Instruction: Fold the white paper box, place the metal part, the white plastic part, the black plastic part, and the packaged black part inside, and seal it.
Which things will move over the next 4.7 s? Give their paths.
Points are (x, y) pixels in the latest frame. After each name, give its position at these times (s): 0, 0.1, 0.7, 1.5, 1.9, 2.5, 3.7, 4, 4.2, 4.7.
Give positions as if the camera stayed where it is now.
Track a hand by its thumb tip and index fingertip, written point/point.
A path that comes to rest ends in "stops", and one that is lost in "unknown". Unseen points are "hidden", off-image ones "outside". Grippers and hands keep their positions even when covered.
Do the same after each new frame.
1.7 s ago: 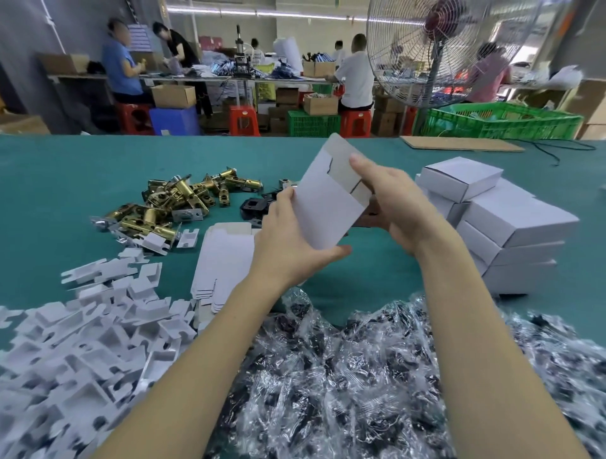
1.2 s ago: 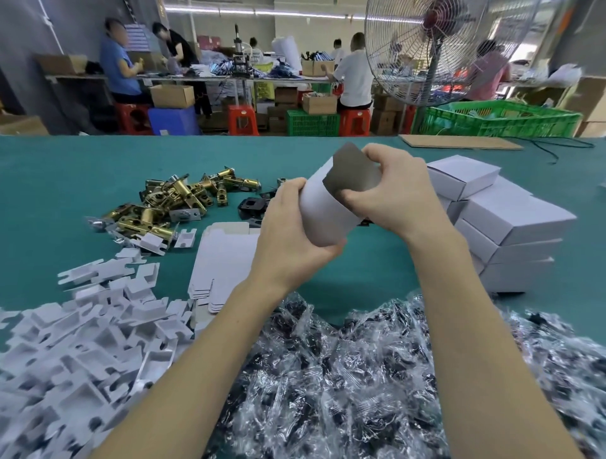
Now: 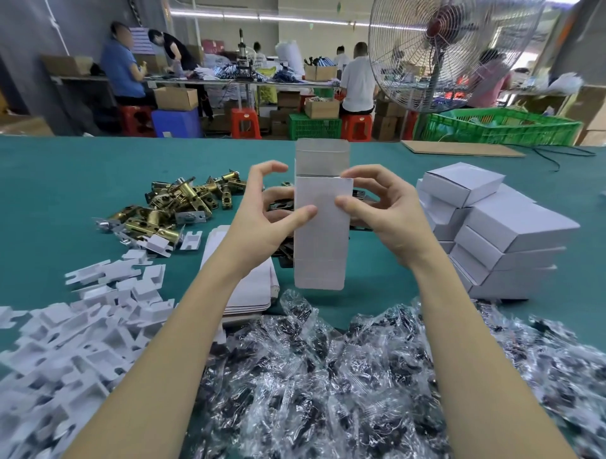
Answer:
white paper box: (321, 218) (323, 218) (326, 232) (343, 245) (353, 243) (352, 250) (334, 214) (335, 236) (332, 236) (329, 238)
left hand: (313, 208)/(291, 176) (315, 210)/(301, 170) (298, 181)/(300, 158) (307, 193)/(315, 185) (310, 195)/(313, 192) (313, 191)/(305, 210) (299, 228)/(313, 237) (313, 238)/(316, 219) (309, 239)/(314, 220) (308, 253)/(315, 234)
right hand: (336, 200)/(343, 180) (337, 203)/(346, 184) (338, 204)/(341, 190) (339, 200)/(339, 181) (339, 189)/(344, 186) (326, 198)/(334, 196) (329, 235)/(330, 217) (330, 248)/(333, 230) (328, 251)/(330, 228) (326, 261)/(324, 235)

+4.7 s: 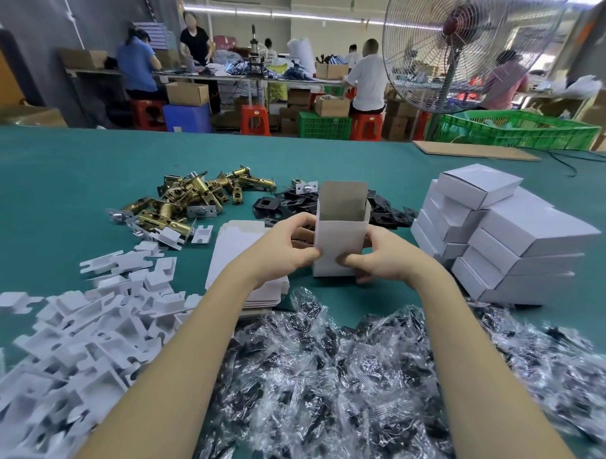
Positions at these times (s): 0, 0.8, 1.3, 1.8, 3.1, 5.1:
white paper box: (341, 237) (346, 217) (348, 215) (350, 212) (339, 237) (333, 255)
brass metal latch: hidden hidden (171, 222) (238, 150) (350, 189) hidden
left hand: (320, 251)/(327, 232) (303, 254)/(306, 255) unknown
right hand: (338, 260)/(335, 233) (240, 223)/(240, 228) (180, 236)/(175, 221) (234, 170)/(230, 161) (367, 168)/(362, 162) (286, 221)/(279, 225)

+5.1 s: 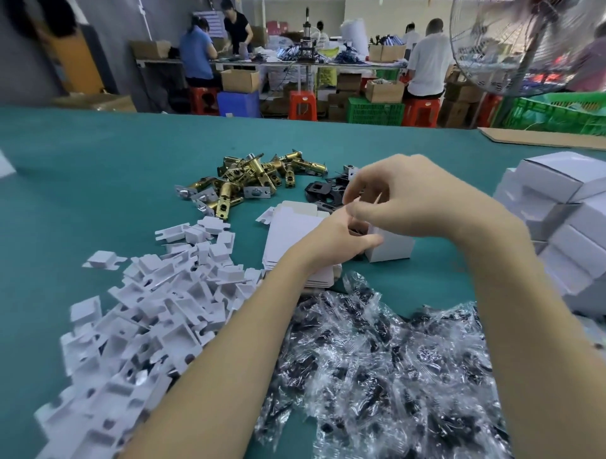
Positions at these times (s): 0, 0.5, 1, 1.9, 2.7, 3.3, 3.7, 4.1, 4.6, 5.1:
white paper box: (391, 242) (395, 238) (399, 233) (399, 221) stops
white plastic part: hidden (214, 264) (352, 182) (420, 177) hidden hidden hidden hidden hidden hidden
black plastic plate: hidden hidden hidden hidden hidden hidden (455, 184) (467, 167) (451, 160) (406, 190)
right hand: (349, 203)/(341, 207) (222, 276)/(203, 264) (357, 171)/(343, 160) (432, 158)/(422, 159) (454, 198)/(436, 192) (409, 201)/(414, 202) (465, 183)/(466, 183) (485, 166)/(484, 162) (457, 153)/(454, 144) (421, 174)/(411, 175)

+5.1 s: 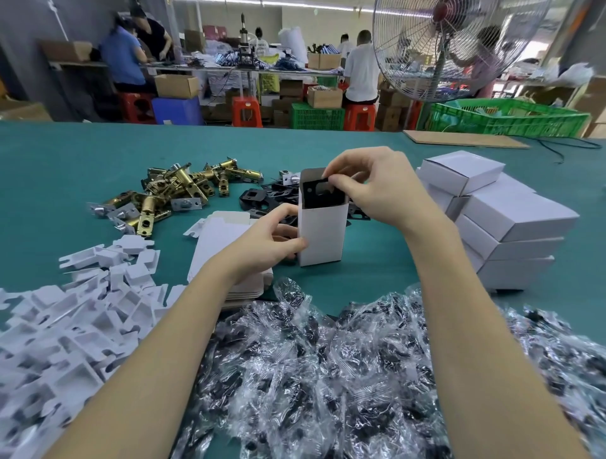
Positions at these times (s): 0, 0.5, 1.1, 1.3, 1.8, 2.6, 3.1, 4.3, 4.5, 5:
small clear bag with black part: hidden hidden hidden hidden hidden (344, 194) (337, 206) hidden hidden hidden
left hand: (309, 239)/(312, 218) (308, 240)/(311, 220) (311, 245)/(317, 223) (312, 247)/(318, 225) (308, 239)/(310, 218) (309, 253)/(316, 226) (309, 253)/(316, 227) (313, 217)/(297, 203) (310, 213)/(302, 213) (312, 205)/(304, 185)
right hand: (335, 177)/(325, 179) (337, 182)/(330, 187) (337, 193)/(328, 197) (346, 198)/(331, 211) (354, 291)/(361, 290) (350, 190)/(349, 184) (345, 191)/(332, 188) (353, 187)/(354, 201) (346, 198)/(350, 207) (338, 207)/(348, 204)

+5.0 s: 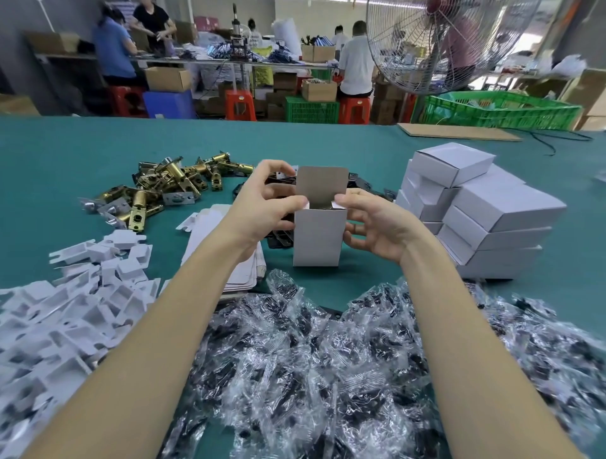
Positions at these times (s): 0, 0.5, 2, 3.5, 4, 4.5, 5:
white paper box: (319, 228) (319, 231) (318, 233) (416, 178) (518, 185) (507, 183) (507, 183)
left hand: (304, 198)/(296, 177) (307, 188)/(298, 197) (307, 211)/(309, 203) (375, 184)/(378, 186) (503, 188)/(484, 197) (360, 208)/(348, 220) (306, 230)/(292, 228)
right hand: (330, 199)/(340, 196) (331, 196)/(338, 190) (333, 213)/(328, 200) (384, 203)/(362, 210) unknown

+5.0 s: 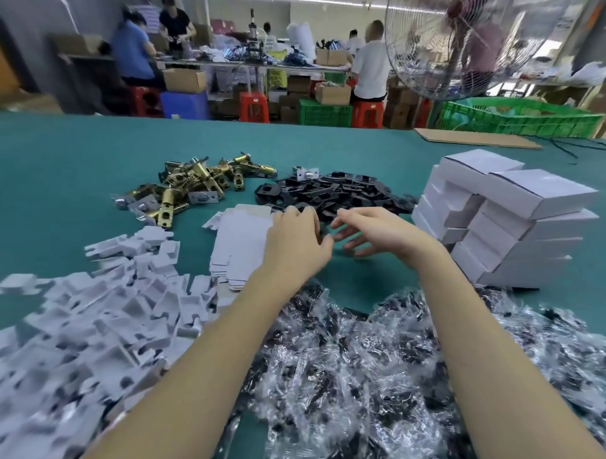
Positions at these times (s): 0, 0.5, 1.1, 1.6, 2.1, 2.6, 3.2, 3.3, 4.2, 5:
white paper box: (250, 241) (310, 249) (345, 196) (362, 197) (371, 197) (367, 185) (344, 200) (339, 196) (340, 217) (372, 226)
left hand: (331, 233)/(317, 230) (331, 233)/(311, 221) (374, 228)/(328, 182) (385, 234)/(335, 169) (381, 242)/(344, 170) (374, 221)/(351, 175) (328, 196)/(326, 173) (322, 195)/(318, 172) (319, 177)/(315, 135) (328, 180)/(331, 175)
right hand: (338, 208)/(333, 229) (327, 224)/(320, 233) (355, 185)/(344, 193) (375, 184)/(365, 180) (385, 196)/(369, 180) (379, 170)/(384, 169) (360, 187)/(379, 156) (357, 183)/(379, 150) (358, 190)/(357, 177) (363, 174)/(369, 168)

